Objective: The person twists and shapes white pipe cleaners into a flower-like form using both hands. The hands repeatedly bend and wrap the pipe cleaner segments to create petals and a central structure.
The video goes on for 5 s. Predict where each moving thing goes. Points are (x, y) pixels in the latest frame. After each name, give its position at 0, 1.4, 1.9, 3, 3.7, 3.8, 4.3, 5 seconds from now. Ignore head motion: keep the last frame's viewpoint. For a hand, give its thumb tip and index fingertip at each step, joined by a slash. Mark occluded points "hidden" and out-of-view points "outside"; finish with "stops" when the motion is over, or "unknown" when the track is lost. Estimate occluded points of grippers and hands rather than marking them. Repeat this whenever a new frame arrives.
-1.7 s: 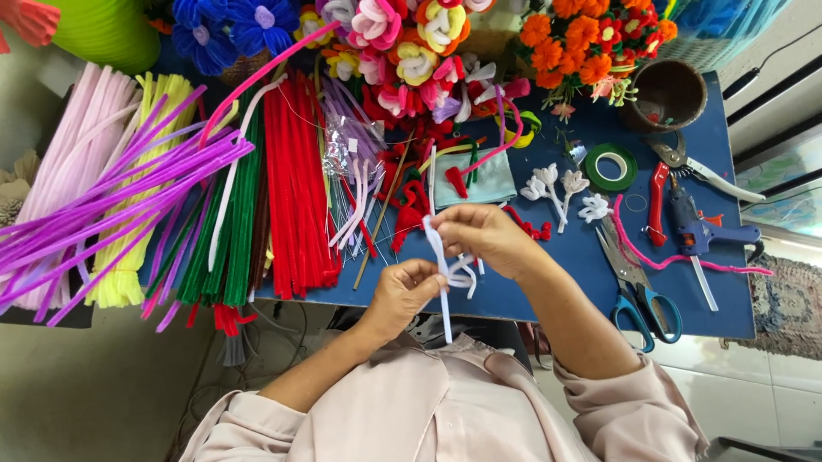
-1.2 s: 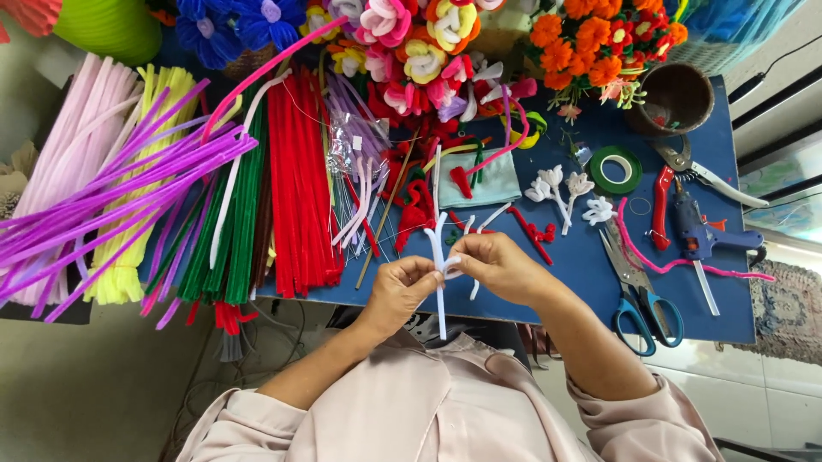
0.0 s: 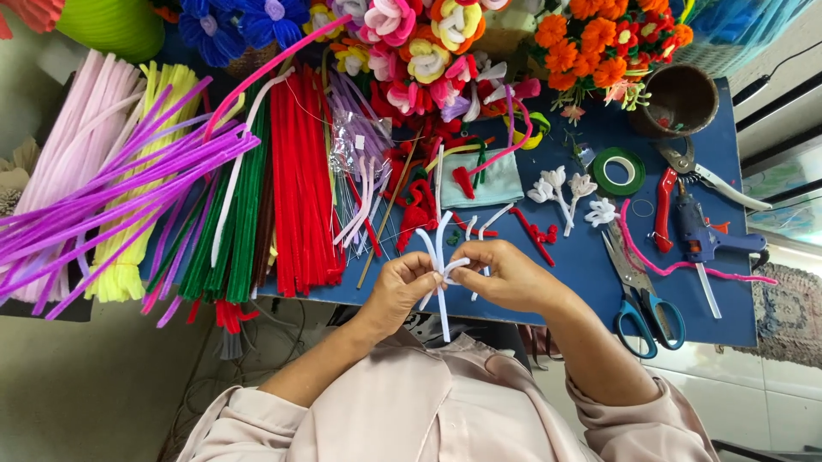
white pipe cleaner flower: (441, 273) (436, 262) (435, 259) (418, 254) stops
left hand: (446, 276)/(446, 271) (437, 263)/(438, 261) (438, 262)/(440, 261) (415, 254)/(418, 256) (411, 250)/(412, 252) (409, 249)/(407, 252) (426, 255)/(426, 248) (421, 248)/(423, 248)
right hand: (454, 274)/(443, 276) (452, 262)/(448, 263) (446, 269)/(439, 265) (430, 259)/(425, 252) (417, 259)/(410, 264) (417, 258)/(414, 263) (433, 246)/(430, 257) (427, 258)/(424, 258)

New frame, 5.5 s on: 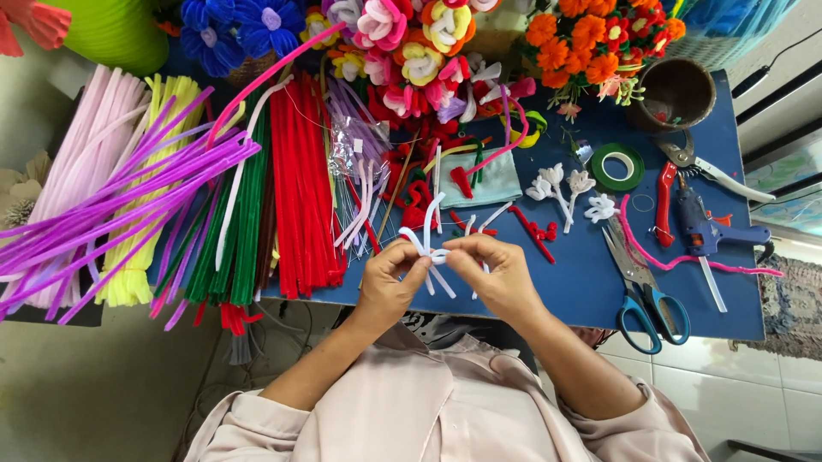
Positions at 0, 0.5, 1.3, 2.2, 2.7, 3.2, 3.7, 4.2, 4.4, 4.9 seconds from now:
white pipe cleaner flower: (428, 255) (431, 269) (423, 256) (429, 265) (423, 255) (419, 248) (433, 270) (429, 266) (436, 272) (431, 264)
left hand: (433, 258)/(434, 255) (434, 271)/(434, 274) (425, 259)/(423, 261) (435, 268)/(430, 271) (427, 255)/(424, 263) (421, 241)/(421, 243) (435, 266)/(432, 277) (430, 263)/(429, 264) (438, 272)/(438, 266) (436, 267)/(438, 264)
right hand: (449, 254)/(444, 248) (444, 261)/(438, 261) (441, 252)/(442, 243) (443, 251)/(439, 263) (435, 269)/(438, 272) (424, 270)/(430, 272) (443, 270)/(443, 270) (433, 278)/(431, 276) (432, 280)/(429, 283) (441, 271)/(437, 274)

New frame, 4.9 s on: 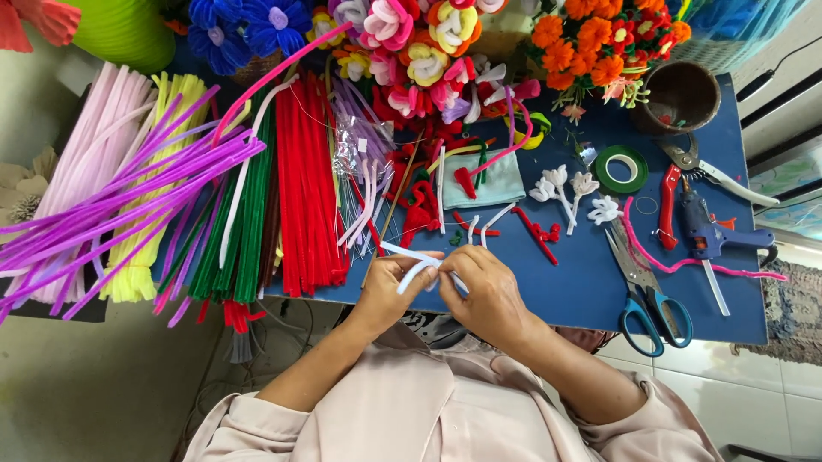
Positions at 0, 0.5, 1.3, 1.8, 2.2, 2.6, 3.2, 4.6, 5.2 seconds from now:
white pipe cleaner flower: (434, 263) (431, 267) (434, 266) (435, 270) (436, 281) (432, 264) (438, 265) (436, 268) (432, 271)
left hand: (439, 266)/(441, 263) (431, 278)/(438, 278) (439, 266)/(439, 259) (438, 268)/(433, 273) (447, 283)/(440, 284) (434, 259)/(429, 268) (437, 263)/(439, 263) (441, 262)/(443, 268) (433, 265)/(434, 271)
right hand: (444, 271)/(440, 273) (442, 272)/(442, 274) (436, 271)/(439, 267) (445, 263)/(441, 260) (454, 253)/(448, 255) (449, 277)/(443, 275) (449, 288)/(445, 286) (442, 256)/(446, 254) (436, 259)/(442, 261)

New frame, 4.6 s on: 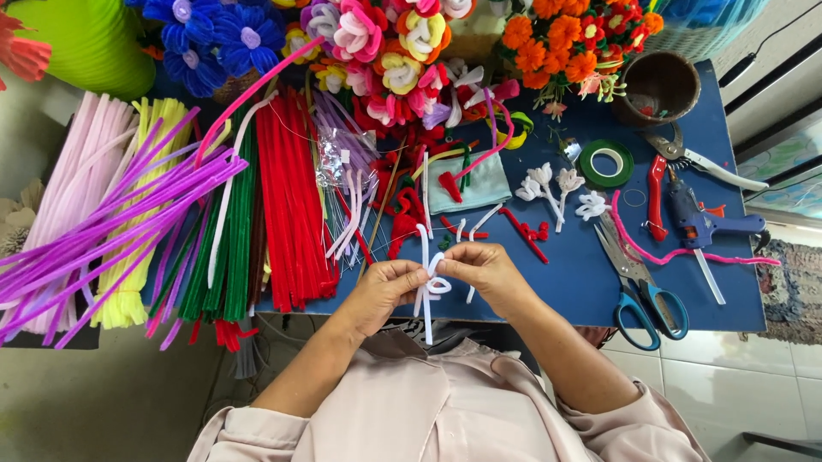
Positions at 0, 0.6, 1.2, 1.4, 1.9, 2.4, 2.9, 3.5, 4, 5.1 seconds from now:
white pipe cleaner flower: (428, 277) (423, 280) (425, 278) (425, 282) (427, 289) (431, 294) stops
left hand: (432, 270)/(434, 277) (424, 274)/(426, 280) (424, 272)/(425, 274) (423, 275)/(423, 278) (428, 285)/(429, 289) (430, 292)/(432, 286) (435, 302)/(434, 290) (434, 294)/(432, 278) stops
right hand: (432, 264)/(436, 262) (426, 268)/(432, 270) (432, 264)/(436, 266) (430, 269)/(434, 271) (444, 286)/(430, 284) (447, 293)/(440, 289) (448, 281)/(447, 285) (452, 288)/(450, 285) (455, 293)/(448, 294) (447, 297)/(439, 290)

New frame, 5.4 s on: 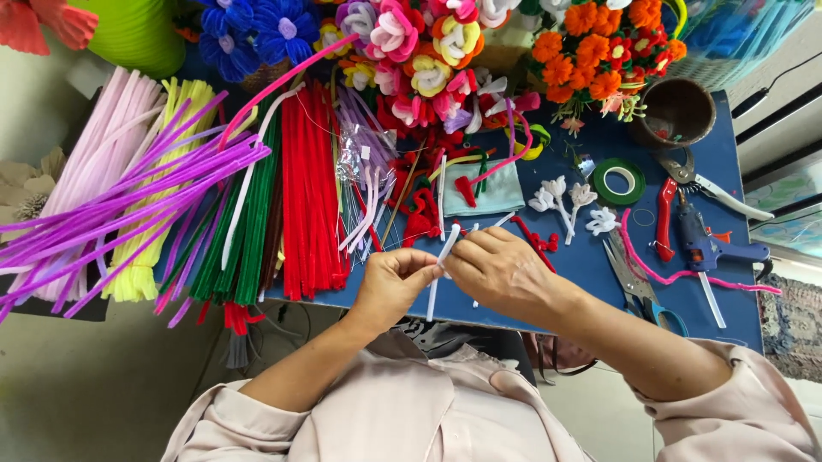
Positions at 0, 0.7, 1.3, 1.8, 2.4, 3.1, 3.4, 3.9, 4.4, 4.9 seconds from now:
white pipe cleaner flower: (439, 266) (425, 257) (428, 256) (438, 248) (424, 255) (422, 249) (422, 253) (427, 251) (434, 242) (421, 250)
left hand: (446, 269)/(443, 262) (425, 259)/(423, 255) (434, 258)/(432, 252) (432, 252)/(438, 250) (426, 258)/(425, 252) (420, 251)/(417, 247) (424, 256)/(421, 252) (422, 254)/(423, 245) (404, 241)/(423, 239) (429, 252)/(429, 238)
right hand: (446, 265)/(454, 264) (442, 255)/(437, 250) (430, 251)/(439, 252) (434, 252)/(444, 255) (433, 238)/(433, 241) (434, 245)/(432, 245) (436, 238)/(436, 242) (432, 243)/(433, 248) (447, 239)/(445, 244) (415, 255)/(414, 262)

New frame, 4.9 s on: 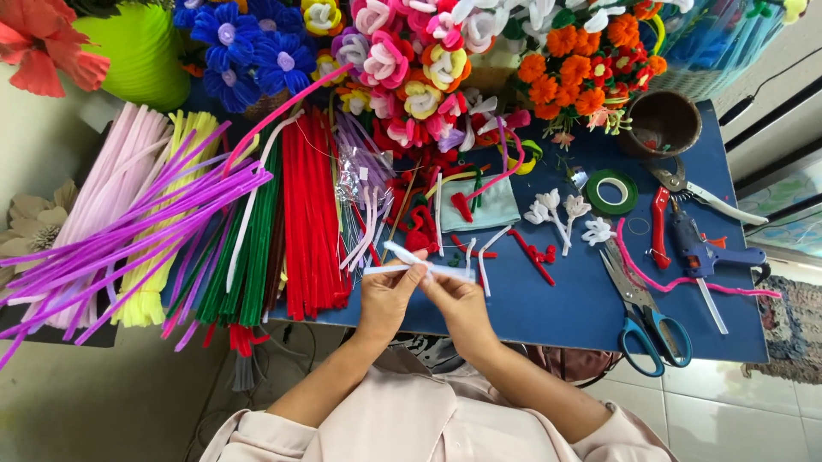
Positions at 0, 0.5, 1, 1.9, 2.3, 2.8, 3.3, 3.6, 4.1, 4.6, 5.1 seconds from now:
white pipe cleaner flower: (421, 266) (437, 289) (434, 297) (430, 282) (432, 281) (425, 276) (426, 282) (429, 292) (431, 297) (430, 293) (431, 284)
left hand: (429, 268)/(429, 254) (443, 298)/(448, 291) (436, 302)/(434, 296) (427, 286)/(426, 279) (435, 293)/(432, 278) (428, 277)/(428, 274) (426, 281)/(428, 280) (429, 296)/(430, 294) (429, 298)/(432, 296) (426, 296)/(430, 295) (431, 286)/(433, 280)
right hand: (415, 271)/(415, 278) (431, 281)/(432, 281) (442, 268)/(427, 268) (436, 291)/(429, 282) (437, 283)/(433, 285) (437, 285)/(433, 284) (441, 285)/(436, 283) (449, 270)/(438, 270) (446, 287)/(446, 287) (437, 277)/(439, 280) (444, 271)/(443, 273)

